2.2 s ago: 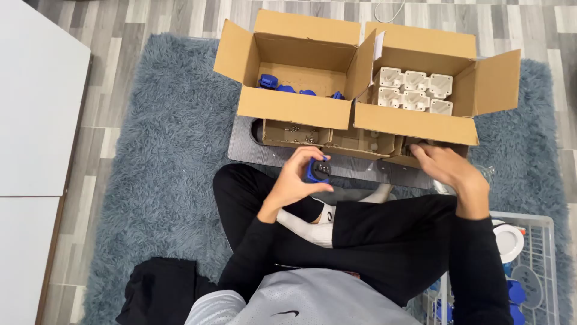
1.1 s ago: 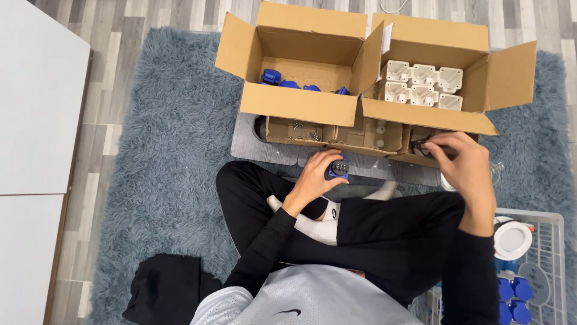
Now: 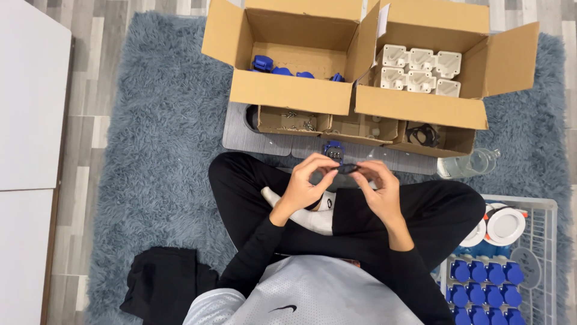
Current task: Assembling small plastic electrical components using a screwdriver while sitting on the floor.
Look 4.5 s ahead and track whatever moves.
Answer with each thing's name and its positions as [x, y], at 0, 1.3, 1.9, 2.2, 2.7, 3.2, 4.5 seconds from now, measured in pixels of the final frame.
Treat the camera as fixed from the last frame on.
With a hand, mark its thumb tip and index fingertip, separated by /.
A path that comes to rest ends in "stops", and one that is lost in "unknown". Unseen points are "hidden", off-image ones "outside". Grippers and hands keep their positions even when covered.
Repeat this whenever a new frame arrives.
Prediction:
blue socket with flip lid: [334, 151] [337, 153] [336, 156] [335, 155] [335, 155] [331, 152] [341, 169]
black rubber gasket: [347, 169] [336, 151] [336, 154] [335, 153] [335, 154] [332, 152] [343, 171]
left hand: [336, 172]/[339, 164] [327, 159]/[329, 158] [329, 159]/[332, 160] [326, 160]/[328, 161] [327, 162]/[326, 162] [334, 164]/[322, 138] [341, 182]/[337, 160]
right hand: [355, 173]/[359, 163] [347, 160]/[346, 159] [344, 161]/[343, 160] [344, 161]/[343, 161] [343, 163]/[342, 162] [342, 162]/[341, 161] [350, 164]/[350, 159]

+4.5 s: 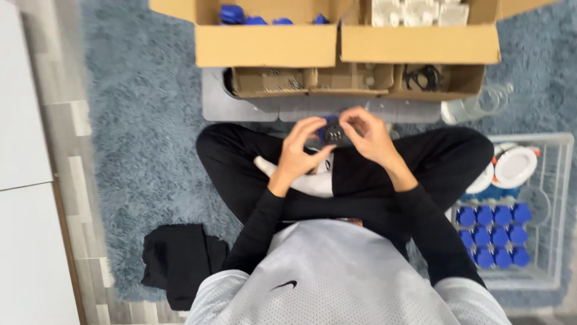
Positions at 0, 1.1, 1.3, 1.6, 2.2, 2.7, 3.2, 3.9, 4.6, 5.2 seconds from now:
blue socket with flip lid: [331, 132] [302, 146] [287, 141] [285, 137] [284, 138] [285, 137] [285, 139] [325, 177] [325, 178] [308, 170]
black rubber gasket: [334, 134] [303, 150] [290, 143] [286, 138] [287, 139] [288, 138] [287, 140] hidden hidden hidden
white plastic socket housing: outside outside outside outside outside outside [407, 115] [311, 180] [320, 183] [309, 166]
left hand: [333, 146]/[325, 123] [290, 149]/[297, 124] [278, 144]/[285, 127] [274, 138]/[281, 122] [275, 139]/[282, 121] [275, 138]/[282, 121] [276, 138]/[281, 121] [330, 200]/[323, 171] [331, 198]/[327, 173] [312, 168]/[310, 142]
right hand: [342, 125]/[341, 119] [322, 111]/[317, 105] [358, 6]/[359, 5] outside outside outside [448, 112]/[407, 90] [322, 191]/[331, 156] [326, 188]/[330, 160] [311, 182]/[309, 158]

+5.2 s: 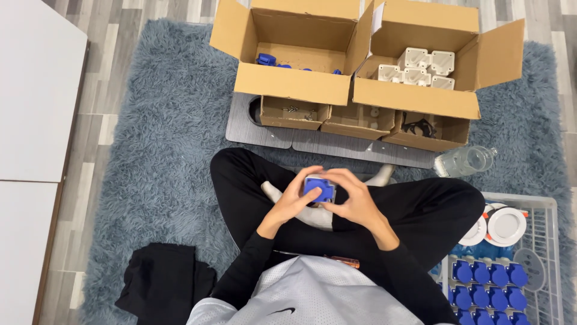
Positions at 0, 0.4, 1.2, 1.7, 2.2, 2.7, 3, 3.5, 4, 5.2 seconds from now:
blue socket with flip lid: [318, 190] [296, 182] [295, 185] [301, 187] [300, 183] [305, 186] [306, 187] [309, 188] [326, 190] [323, 141]
white plastic socket housing: [319, 187] [307, 179] [309, 183] [315, 186] [314, 182] [316, 184] [317, 183] [317, 182] [327, 177] [317, 150]
small white threaded cap: hidden hidden hidden hidden [360, 113] [329, 186] [328, 186] [329, 187] hidden hidden
left hand: [322, 189]/[321, 167] [300, 172]/[306, 162] [299, 176]/[305, 168] [305, 178]/[311, 171] [306, 174]/[312, 167] [308, 177]/[312, 170] [312, 179]/[314, 171] [319, 184]/[318, 171] [340, 195]/[331, 171] [335, 151]/[315, 135]
right hand: [319, 201]/[321, 177] [338, 141]/[343, 118] [308, 106]/[331, 99] [343, 117]/[355, 101] [357, 116]/[352, 106] [329, 191]/[330, 181] [330, 192]/[328, 183] [329, 190]/[329, 186] [341, 181]/[337, 183] [333, 264]/[330, 258]

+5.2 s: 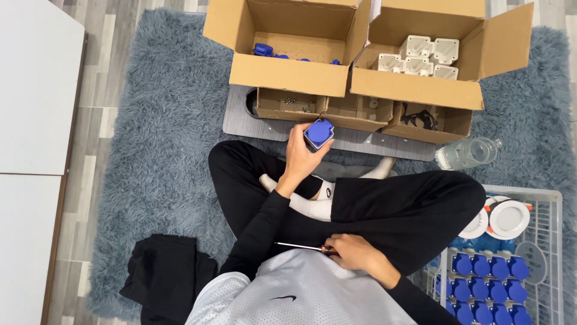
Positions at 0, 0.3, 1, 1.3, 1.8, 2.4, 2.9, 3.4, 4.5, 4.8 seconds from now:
orange-handled screwdriver: [326, 249] [328, 247] [365, 132] [326, 114] [327, 113] [363, 113] [371, 115] [374, 115] [392, 109] [374, 108]
small metal screw: hidden hidden hidden hidden hidden [289, 106] [293, 105] [292, 109] [329, 142] [332, 135]
left hand: [331, 143]/[312, 127] [334, 144]/[314, 130] [332, 149]/[311, 129] [319, 152]/[299, 132] [286, 124]/[274, 111] [292, 108]/[290, 94] [287, 106]/[290, 104] [288, 111]/[285, 107] [316, 153]/[310, 128] [326, 154]/[320, 126]
right hand: [330, 257]/[327, 250] [331, 255]/[325, 247] [379, 135]/[411, 120] [331, 116]/[348, 105] [330, 112]/[343, 102] [383, 107]/[403, 99] [396, 107]/[414, 101] [408, 110]/[423, 103] [411, 93]/[445, 73] [387, 98]/[406, 79]

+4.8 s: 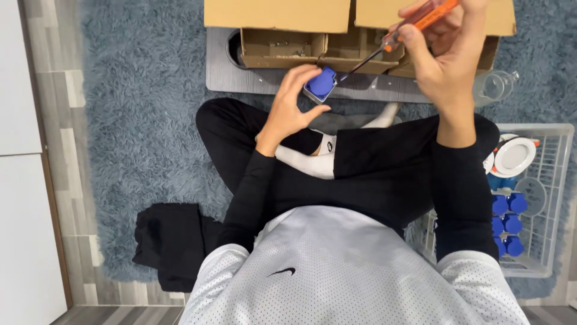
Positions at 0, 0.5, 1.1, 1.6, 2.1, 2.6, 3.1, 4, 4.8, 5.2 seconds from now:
orange-handled screwdriver: [397, 39] [371, 40] [365, 34] [364, 37] [360, 43] [358, 40] [358, 42] stops
right hand: [407, 25]/outside [389, 35]/outside [363, 29]/outside [348, 28]/outside [358, 50]/outside [355, 38]/outside [341, 30]/outside [338, 31]/outside [336, 35]/outside [360, 54]/[346, 3]

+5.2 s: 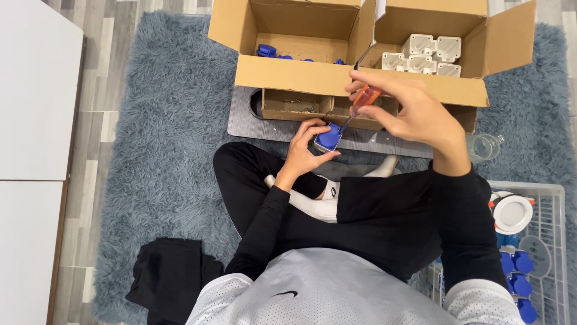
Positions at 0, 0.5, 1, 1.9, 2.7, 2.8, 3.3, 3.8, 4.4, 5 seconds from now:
orange-handled screwdriver: [358, 105] [359, 105] [359, 104] [354, 109] [331, 104] [332, 103] [371, 105] [381, 115] stops
small metal screw: hidden hidden hidden hidden hidden hidden [302, 106] [303, 114] [300, 119] [298, 119]
left hand: [339, 153]/[331, 128] [339, 153]/[330, 128] [339, 153]/[330, 128] [338, 153]/[330, 128] [331, 150]/[324, 124] [331, 149]/[323, 124] [307, 116]/[294, 93] [303, 116]/[308, 109] [297, 121]/[295, 117] [296, 121]/[294, 117]
right hand: [360, 111]/[349, 75] [352, 108]/[346, 77] [351, 109]/[351, 74] [347, 115]/[354, 79] [333, 106]/[347, 93] [332, 106]/[346, 93] [387, 104]/[417, 85] [405, 116]/[433, 98] [419, 116]/[443, 101] [418, 117]/[443, 101]

